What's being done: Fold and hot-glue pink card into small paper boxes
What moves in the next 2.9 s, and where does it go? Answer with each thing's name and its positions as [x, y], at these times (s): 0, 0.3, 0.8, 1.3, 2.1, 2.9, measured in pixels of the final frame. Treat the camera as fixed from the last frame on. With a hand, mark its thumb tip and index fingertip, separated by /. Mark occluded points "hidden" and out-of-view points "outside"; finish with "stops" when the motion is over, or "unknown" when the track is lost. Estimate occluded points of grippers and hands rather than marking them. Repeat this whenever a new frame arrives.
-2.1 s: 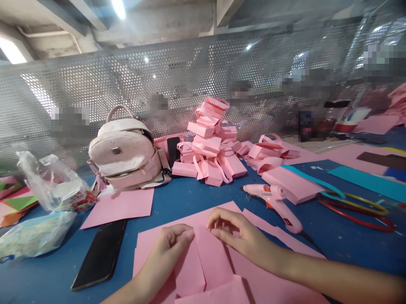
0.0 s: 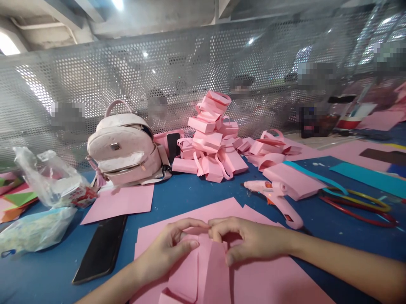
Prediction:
folded pink card box: [198, 274] [203, 275] [204, 265] [204, 264] [206, 270] [208, 271]
left hand: [204, 240]/[212, 228] [206, 237]/[212, 226] [197, 229]/[195, 231] [197, 231]/[195, 225] [197, 235]/[197, 235] [197, 240]/[198, 231]
right hand: [223, 271]/[229, 254] [211, 251]/[210, 235] [214, 221]/[209, 215] [212, 224]/[207, 220] [206, 237]/[208, 236] [207, 230]/[208, 232]

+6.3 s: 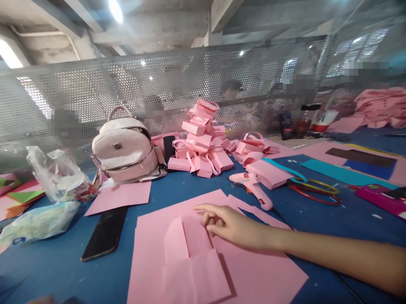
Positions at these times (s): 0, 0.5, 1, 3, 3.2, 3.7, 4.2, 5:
folded pink card box: [192, 262] [192, 262] [190, 258] [195, 244] [195, 245] [196, 246] [196, 248] [194, 243]
pink hot glue gun: [251, 183] [251, 183] [252, 182] hidden [217, 204] [221, 208] [220, 195] [219, 194]
right hand: [209, 228]/[197, 217] [274, 197]/[277, 203] [249, 189]/[244, 188] unknown

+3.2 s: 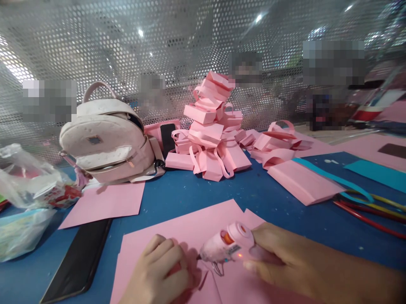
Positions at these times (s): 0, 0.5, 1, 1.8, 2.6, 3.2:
folded pink card box: [197, 289] [198, 293] [198, 296] [196, 297] [190, 286] [191, 287]
pink hot glue gun: [235, 244] [240, 249] [240, 229] [239, 229] [237, 226] [239, 221]
left hand: [186, 263]/[192, 280] [187, 265]/[194, 280] [187, 266]/[190, 279] [191, 260]/[202, 271] [184, 270]/[175, 248] [174, 280]/[178, 288]
right hand: [244, 256]/[271, 268] [251, 265]/[275, 271] [245, 237]/[272, 257] [245, 235]/[263, 257] [244, 230]/[255, 256] [243, 223]/[248, 249]

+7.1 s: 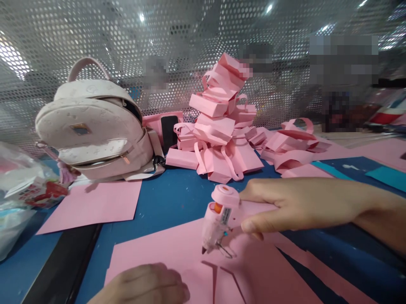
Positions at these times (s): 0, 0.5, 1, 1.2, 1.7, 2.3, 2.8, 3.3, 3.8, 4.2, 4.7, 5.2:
folded pink card box: [214, 287] [214, 287] outside outside outside outside outside outside [220, 302] [228, 299] [233, 299] outside
pink hot glue gun: [227, 215] [225, 223] [229, 234] [228, 240] [316, 194] [351, 230] stops
right hand: [238, 228]/[250, 235] [237, 241]/[246, 242] [250, 260]/[251, 254] [250, 268]/[267, 266] [337, 227]/[306, 213] [385, 256]/[366, 245] outside [209, 296]/outside outside outside outside unknown

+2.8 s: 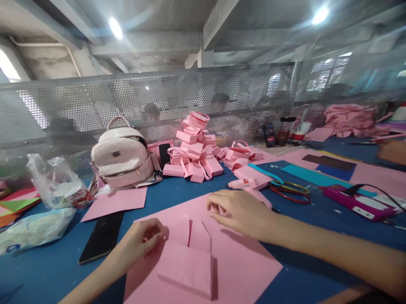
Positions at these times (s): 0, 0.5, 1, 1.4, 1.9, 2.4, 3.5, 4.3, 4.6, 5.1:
folded pink card box: [188, 258] [190, 253] [197, 239] [202, 239] [205, 239] [203, 237] [194, 233] [194, 236] [192, 238] [188, 243]
left hand: [169, 231]/[164, 240] [172, 226]/[170, 231] [183, 214]/[170, 236] [183, 223]/[168, 240] [181, 233]/[174, 253] [179, 222]/[172, 243] [166, 220]/[181, 213] [173, 224]/[185, 212] [172, 227]/[187, 216] [174, 226]/[189, 219]
right hand: [212, 212]/[213, 213] [186, 213]/[192, 213] [189, 201]/[194, 203] [187, 209]/[188, 204] [186, 210]/[189, 211] [188, 209]/[194, 210] [193, 212]/[195, 216] [191, 213]/[195, 219] [187, 214]/[189, 221] [175, 222]/[178, 229]

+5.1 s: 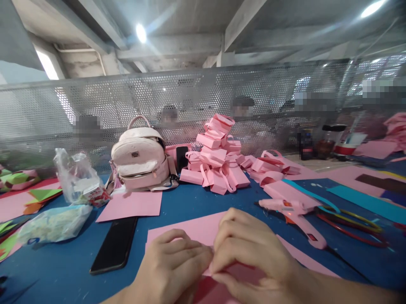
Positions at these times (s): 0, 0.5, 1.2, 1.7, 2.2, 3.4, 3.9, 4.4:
folded pink card box: [213, 279] [212, 272] [197, 229] [205, 243] [212, 260] [214, 267] stops
left hand: [210, 271]/[227, 259] [203, 266]/[222, 252] [183, 219]/[190, 230] [189, 222]/[187, 242] [197, 230]/[179, 255] [199, 234]/[175, 260] [199, 235]/[176, 260] [199, 236]/[178, 263]
right hand: [213, 267]/[217, 277] [211, 250]/[217, 260] [230, 193]/[216, 190] [208, 212]/[213, 217] [208, 234]/[214, 238] [210, 237]/[220, 245] [204, 237]/[207, 240] [205, 238]/[208, 244]

